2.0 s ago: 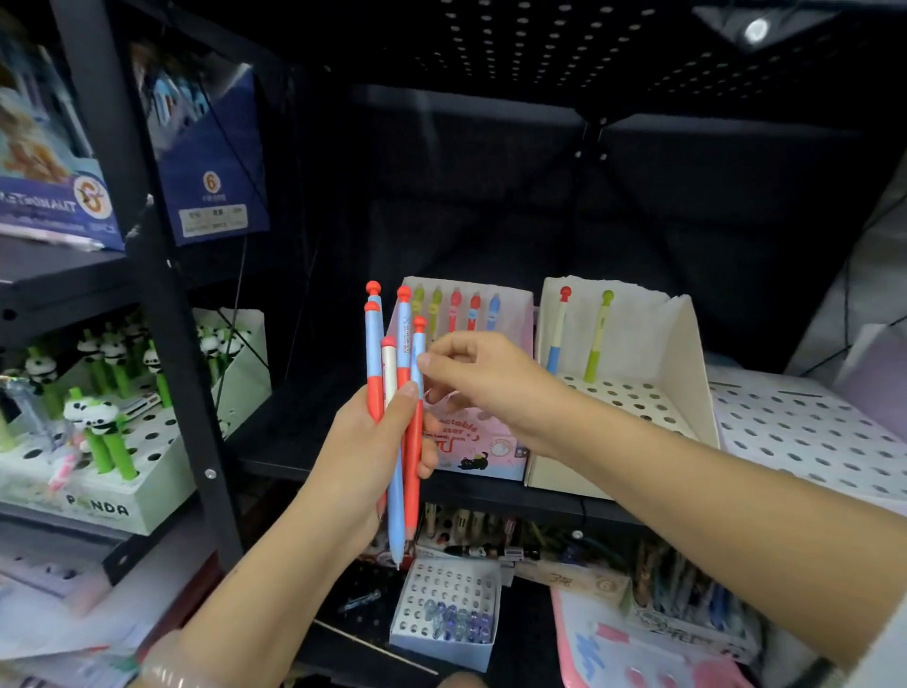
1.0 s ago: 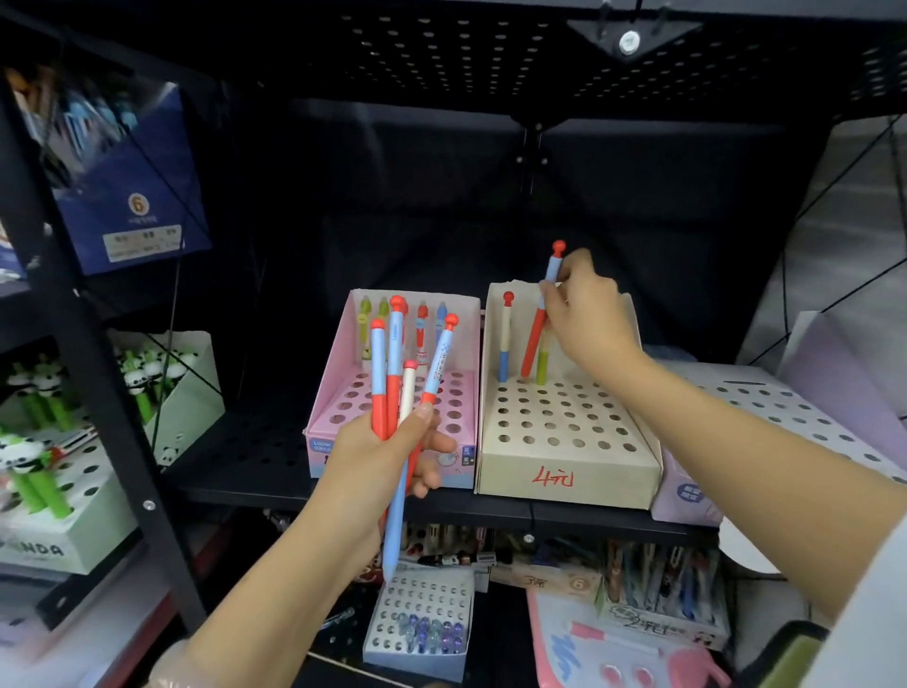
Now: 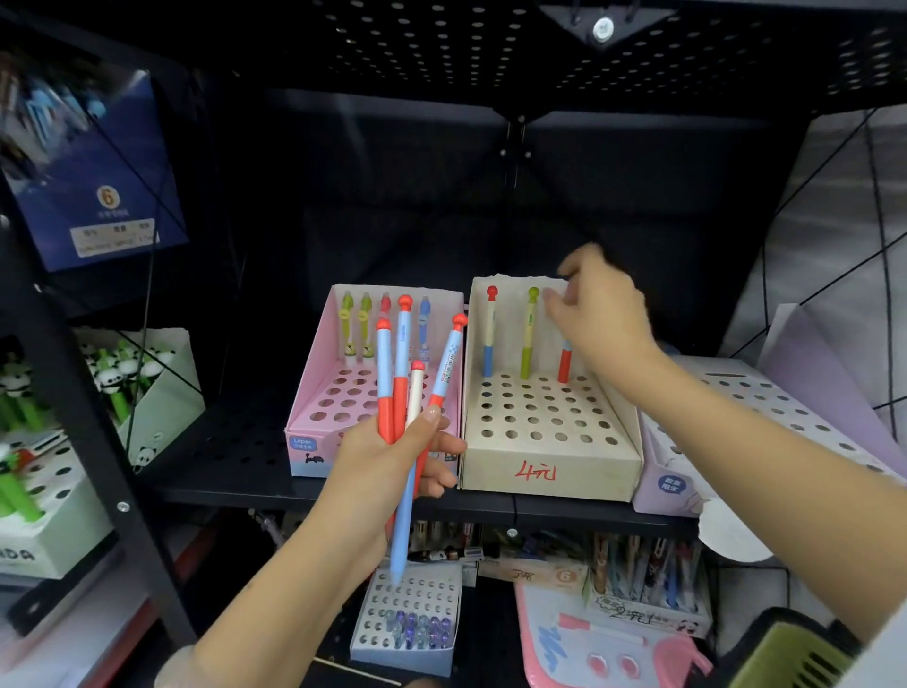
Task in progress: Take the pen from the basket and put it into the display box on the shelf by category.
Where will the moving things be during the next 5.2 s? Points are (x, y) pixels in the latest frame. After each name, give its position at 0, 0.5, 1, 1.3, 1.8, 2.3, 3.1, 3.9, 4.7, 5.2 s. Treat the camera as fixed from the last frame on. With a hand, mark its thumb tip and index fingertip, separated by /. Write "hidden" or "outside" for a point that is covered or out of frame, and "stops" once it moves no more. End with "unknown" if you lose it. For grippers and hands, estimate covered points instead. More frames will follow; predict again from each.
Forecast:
red and blue ball-top pen: (439, 386) (552, 277) (589, 328) (588, 335) (586, 350) (586, 350) (586, 350) (586, 350) hidden hidden
red and blue ball-top pen: (401, 372) (394, 377) (409, 380) (433, 379) (569, 273) (584, 319) (569, 372) stops
red and blue flat-top pen: (384, 393) (377, 403) (395, 405) (402, 399) (396, 411) (400, 408) (424, 407) (614, 318) (585, 359) (585, 359)
white and blue pen with flat pink top: (407, 468) (401, 469) (416, 462) (427, 461) (424, 467) (421, 463) (450, 414) (427, 433) (423, 433) (474, 306)
left hand: (434, 406)/(444, 420) (409, 406)/(436, 427) (423, 416)/(437, 420) (438, 416)/(454, 423) (433, 424)/(443, 436) (425, 424)/(446, 433) (443, 421)/(464, 437) (431, 418)/(447, 404) (422, 425)/(439, 428) (418, 417)/(420, 376)
right hand: (546, 284)/(557, 271) (562, 228)/(559, 248) (583, 303)/(598, 311) (498, 303)/(500, 315) (584, 227)/(578, 248) (575, 284)/(591, 290) (426, 347)/(443, 380) (618, 277)/(628, 285) (582, 292)/(603, 275) (492, 256)/(479, 276)

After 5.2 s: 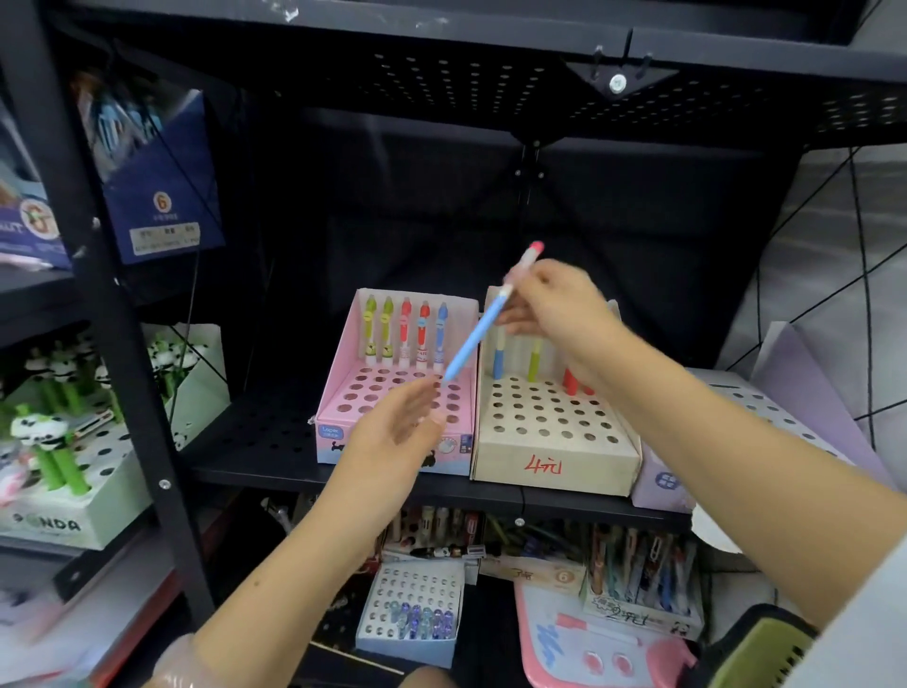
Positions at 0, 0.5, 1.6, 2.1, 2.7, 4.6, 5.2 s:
white and blue pen with flat pink top: (492, 312) (531, 321) (515, 343) stops
green shopping basket: (758, 653) hidden outside outside stops
green and cream ball-top pen: hidden hidden hidden hidden hidden (724, 594) (579, 636)
purple unicorn pen: hidden hidden hidden hidden hidden (683, 600) (570, 545)
left hand: (441, 409)/(444, 372) (423, 407)/(427, 366) (695, 653)/(716, 621) outside outside (732, 632)/(733, 617) (610, 598)/(607, 614)
right hand: (511, 268)/(498, 285) (535, 287)/(543, 297) (750, 671)/(736, 679) outside outside (717, 623)/(707, 551) (627, 569)/(605, 540)

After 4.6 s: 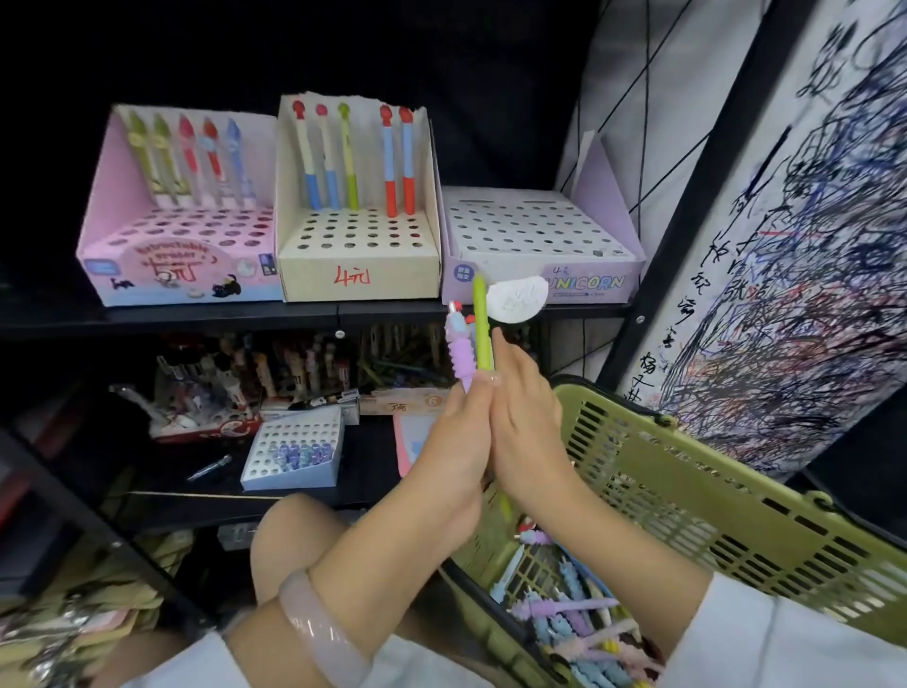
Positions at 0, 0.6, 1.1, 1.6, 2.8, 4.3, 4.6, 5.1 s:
green and cream ball-top pen: (483, 340) (362, 391) (341, 92) (354, 109) (356, 144) (327, 123) stops
red and blue flat-top pen: hidden (393, 364) (292, 302) (220, 255) (221, 256) (402, 136) (397, 163) hidden
green and cream pen: hidden hidden (230, 339) (150, 270) (143, 273) (186, 266) (197, 265) (268, 168)
white and blue pen with red ball top: hidden (372, 300) (251, 276) (163, 228) (160, 226) (197, 223) (208, 237) (208, 244)
purple unicorn pen: (462, 357) (360, 328) (246, 262) (158, 230) (161, 230) (195, 226) stops
left hand: (489, 368)/(504, 366) (399, 365)/(391, 374) (298, 295)/(303, 305) (221, 247)/(234, 254) (224, 251)/(234, 257) (229, 242)/(254, 274) (239, 260)/(253, 278) (236, 246)/(262, 244)
right hand: (483, 366)/(485, 319) (413, 340)/(390, 318) (392, 142)/(386, 133) (358, 121)/(366, 122) (379, 132)/(380, 136) (397, 85)/(415, 102) (380, 148)/(404, 171) (301, 102)/(300, 129)

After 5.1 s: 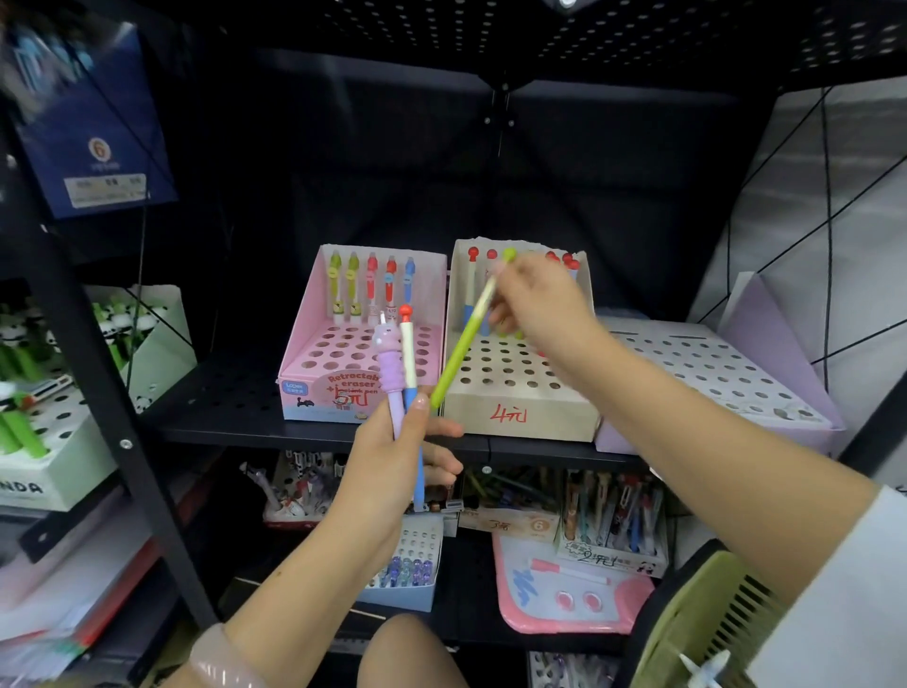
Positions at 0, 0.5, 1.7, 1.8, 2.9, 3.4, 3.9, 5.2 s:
green and cream pen: (472, 329) (516, 278) (507, 295) stops
white and blue pen with red ball top: (411, 397) (393, 399) (389, 388) (411, 324) (471, 294) stops
purple unicorn pen: (391, 372) (371, 381) (369, 370) (366, 370) (360, 380) (369, 369) (554, 267) (599, 302)
left hand: (422, 391)/(444, 389) (395, 401)/(418, 402) (389, 393)/(415, 387) (382, 389)/(409, 386) (359, 395)/(391, 399) (376, 393)/(396, 400) (480, 367)/(493, 345) (579, 381)/(587, 351)
right hand: (494, 261)/(488, 283) (522, 220)/(538, 219) (384, 346)/(386, 365) (413, 293)/(407, 310) (469, 286)/(476, 283) (362, 331)/(358, 343) (585, 209)/(569, 228) (607, 293)/(597, 289)

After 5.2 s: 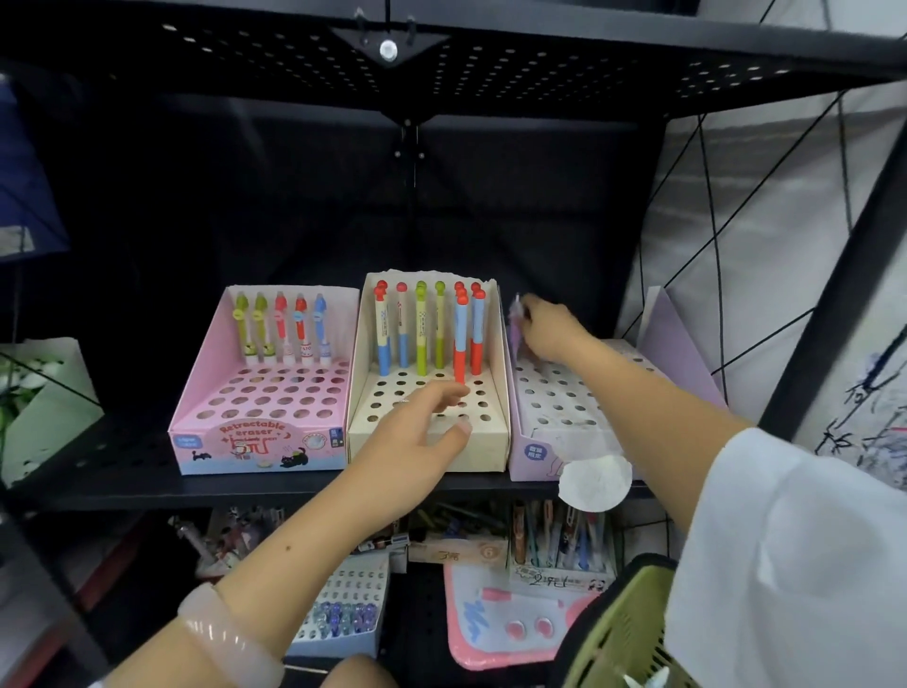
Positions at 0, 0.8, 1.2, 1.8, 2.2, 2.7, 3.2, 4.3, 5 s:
white and blue pen with pink ball top: hidden hidden hidden hidden outside outside outside (430, 370) (378, 316)
blue, white and red retractable pen: hidden hidden hidden hidden hidden hidden hidden (358, 552) (285, 510)
blue, white and red retractable pen: hidden hidden hidden hidden (696, 638) (599, 610) (606, 632) (339, 438) (262, 416)
bunch of green and blue pens: hidden hidden hidden outside outside (604, 669) (589, 671) (325, 483) (252, 458)
left hand: (470, 415)/(479, 383) outside outside outside outside (663, 654)/(663, 637) (641, 658)/(637, 668) (376, 473)/(379, 474) (300, 439)/(302, 442)
right hand: (521, 317)/(515, 313) outside outside outside outside (635, 684)/(613, 647) (694, 589)/(646, 573) (459, 321)/(456, 324) (404, 278)/(409, 278)

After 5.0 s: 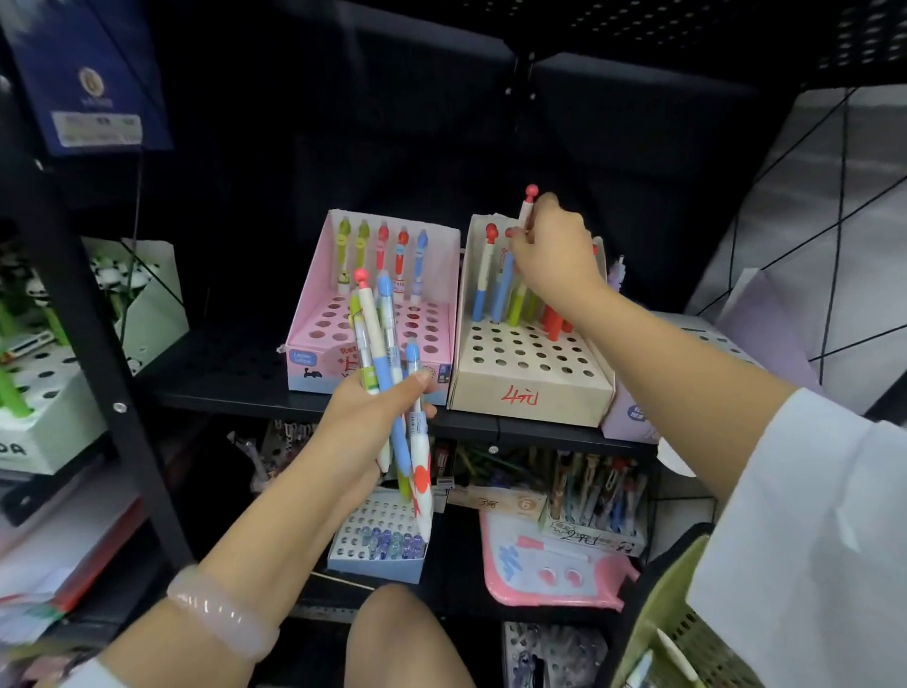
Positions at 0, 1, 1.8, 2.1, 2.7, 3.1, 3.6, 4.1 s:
white and blue pen with pink ball top: (513, 255) (486, 261) stops
blue, white and red retractable pen: (418, 433) (471, 364) (435, 245) (433, 248) (423, 271) (427, 251) stops
blue, white and red retractable pen: (390, 340) (426, 347) (353, 325) (352, 327) (349, 330) (355, 327) (408, 259) (423, 263)
blue, white and red retractable pen: hidden (445, 486) (378, 445) (377, 445) (373, 452) (381, 456) (380, 456) (361, 451)
bunch of green and blue pens: (378, 380) (405, 376) (337, 353) (334, 355) (329, 356) (334, 355) (346, 363) (323, 359)
left hand: (424, 368)/(426, 371) (451, 373)/(460, 395) (381, 347)/(388, 353) (380, 351)/(383, 355) (378, 356)/(386, 369) (387, 349)/(396, 360) (389, 366)/(392, 366) (369, 361)/(376, 360)
right hand: (523, 222)/(531, 223) (461, 285)/(467, 309) (433, 205)/(450, 207) (434, 211)/(450, 222) (445, 245)/(433, 230) (360, 283)/(335, 289) (426, 203)/(428, 210) (422, 229)/(427, 220)

